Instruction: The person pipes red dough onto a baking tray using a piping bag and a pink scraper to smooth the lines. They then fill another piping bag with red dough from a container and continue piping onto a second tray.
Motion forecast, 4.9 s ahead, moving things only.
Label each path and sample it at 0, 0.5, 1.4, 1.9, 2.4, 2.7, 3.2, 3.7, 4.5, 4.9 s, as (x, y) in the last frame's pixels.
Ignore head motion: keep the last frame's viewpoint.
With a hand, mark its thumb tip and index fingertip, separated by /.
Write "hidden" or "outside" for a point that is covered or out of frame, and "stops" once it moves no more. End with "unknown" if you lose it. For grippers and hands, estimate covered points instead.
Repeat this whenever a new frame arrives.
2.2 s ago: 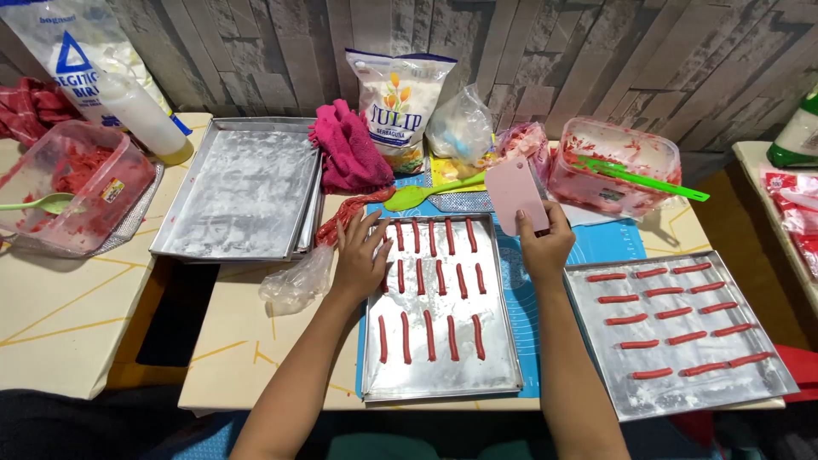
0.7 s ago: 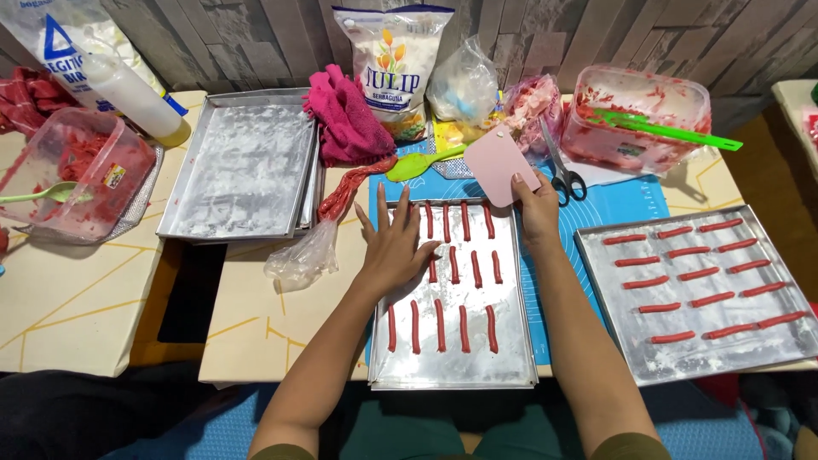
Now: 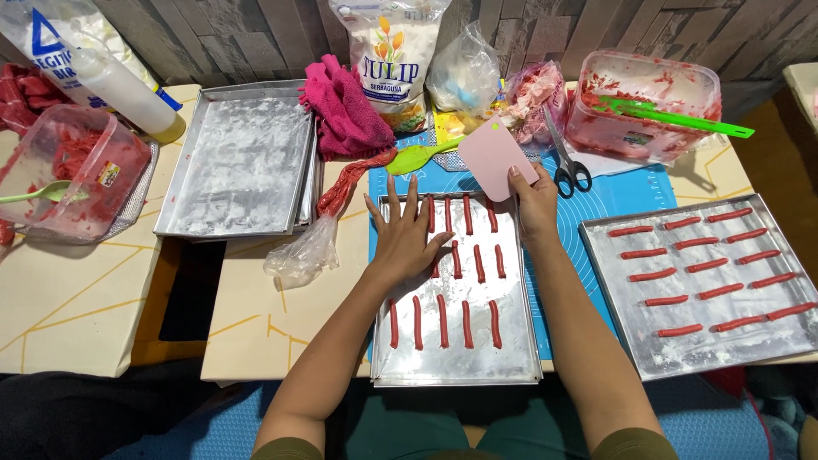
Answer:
left hand: (456, 231)/(426, 200) (453, 231)/(429, 200) (458, 247)/(434, 204) (461, 249)/(433, 200) (460, 246)/(434, 199) (469, 258)/(447, 210) (470, 257)/(449, 207) (471, 259)/(449, 211) (470, 276)/(450, 227) (469, 276)/(450, 229)

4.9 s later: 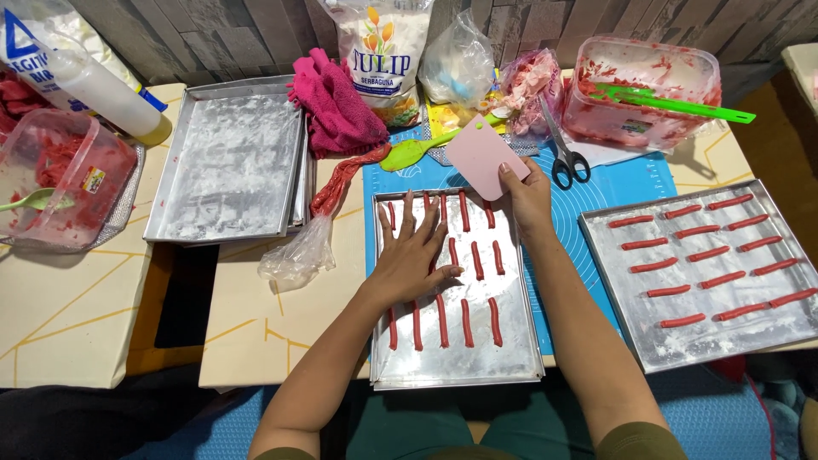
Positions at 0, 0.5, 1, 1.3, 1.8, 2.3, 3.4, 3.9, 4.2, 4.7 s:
left hand: (467, 271)/(446, 223) (466, 271)/(445, 223) (466, 277)/(444, 226) (465, 279)/(443, 228) (465, 276)/(444, 224) (436, 223)/(436, 216) (444, 226)/(443, 209) stops

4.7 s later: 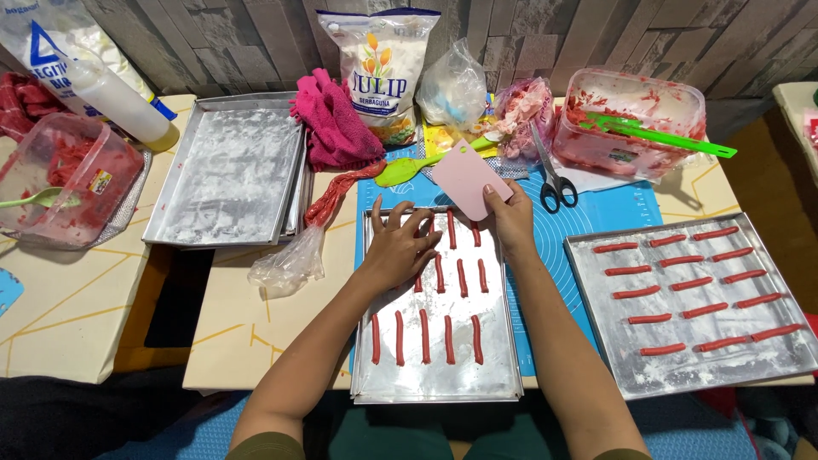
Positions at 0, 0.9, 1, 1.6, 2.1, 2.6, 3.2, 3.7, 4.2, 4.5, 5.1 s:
left hand: (436, 249)/(438, 238) (423, 239)/(423, 221) (428, 252)/(423, 231) (412, 242)/(410, 202) (412, 238)/(407, 189) (422, 247)/(412, 190) (438, 269)/(445, 253) (431, 256)/(442, 258) (433, 254)/(440, 256) (431, 255)/(442, 256) (468, 295)/(477, 258)

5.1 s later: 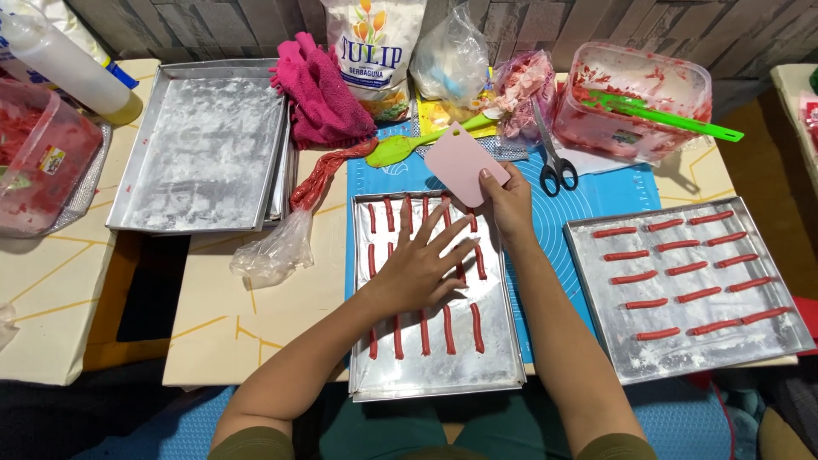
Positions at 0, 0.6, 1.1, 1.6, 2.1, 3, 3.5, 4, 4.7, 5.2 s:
pink plastic dough scraper: (465, 165) (467, 165) (466, 165) (465, 165) (465, 165) (464, 166) (483, 156) (563, 132) (593, 128) (597, 130)
left hand: (467, 283)/(476, 245) (481, 330)/(499, 280) (477, 327)/(494, 276) (481, 332)/(497, 277) (481, 331)/(494, 266) (478, 317)/(493, 259) (352, 175)/(348, 174) (341, 168)/(343, 172) (508, 109)/(508, 95) (499, 130)/(518, 89)
right hand: (478, 172)/(482, 171) (479, 172)/(482, 171) (484, 171)/(484, 170) (480, 173)/(482, 172) (479, 173)/(482, 171) (477, 173)/(479, 173) (500, 164)/(503, 162) (581, 145)/(586, 147) (612, 140)/(616, 140) (613, 146)/(617, 145)

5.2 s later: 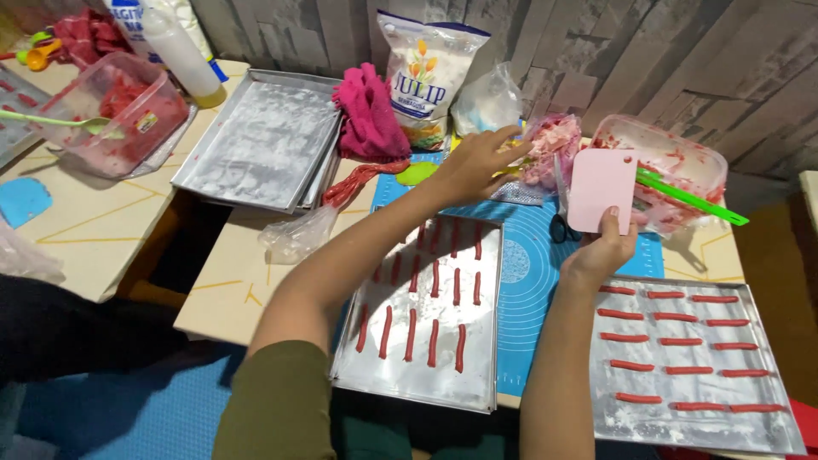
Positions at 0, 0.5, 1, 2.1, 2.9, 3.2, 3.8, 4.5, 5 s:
pink plastic dough scraper: (602, 190) (510, 190) (388, 275) (388, 270) (382, 268) (394, 269) (394, 283) (395, 278) (398, 270)
left hand: (515, 174)/(537, 142) (359, 245)/(374, 234) (358, 228)/(373, 212) (373, 237)/(386, 227) (373, 238)/(386, 225) (373, 238)/(385, 222) (373, 244)/(384, 223) stops
right hand: (614, 207)/(619, 208) (524, 205)/(527, 208) (414, 276)/(407, 264) (414, 269)/(407, 261) (412, 271)/(402, 260) (419, 264)/(408, 264) (421, 264)/(402, 277) (425, 259)/(405, 272) (431, 253)/(413, 259)

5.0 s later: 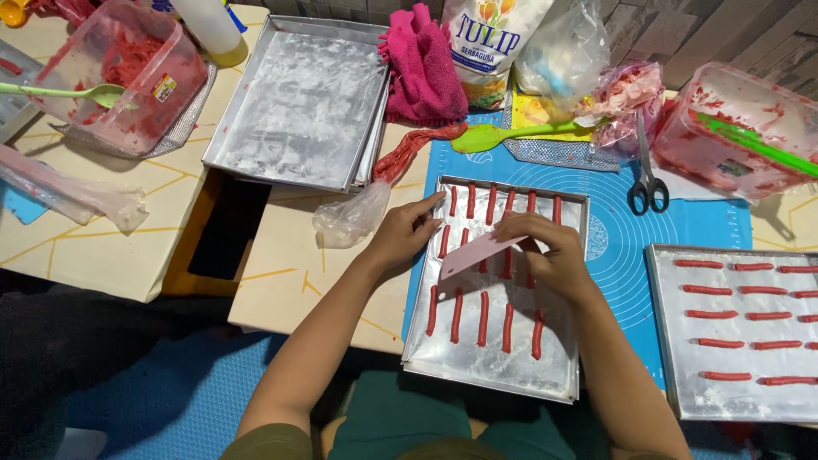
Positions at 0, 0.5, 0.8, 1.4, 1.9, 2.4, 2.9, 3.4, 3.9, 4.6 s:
pink plastic dough scraper: (477, 253) (681, 145) (678, 147) (679, 144) (667, 147) (657, 152) (689, 154) (685, 157) (653, 158) (632, 158)
left hand: (435, 222)/(443, 194) (436, 220)/(443, 191) (436, 201)/(436, 179) (586, 114)/(585, 102) (589, 116)/(587, 109) (601, 123)/(589, 110) (595, 94)/(583, 92) (618, 73)/(620, 70) (449, 147)/(454, 124) (444, 170)/(452, 155)
right hand: (513, 233)/(497, 241) (698, 177)/(713, 172) (690, 181)/(713, 179) (681, 177)/(713, 172) (672, 174)/(697, 168) (658, 177)/(684, 170) (685, 184)/(714, 178) (681, 183)/(716, 179) (664, 186)/(690, 176) (655, 178)/(685, 164)

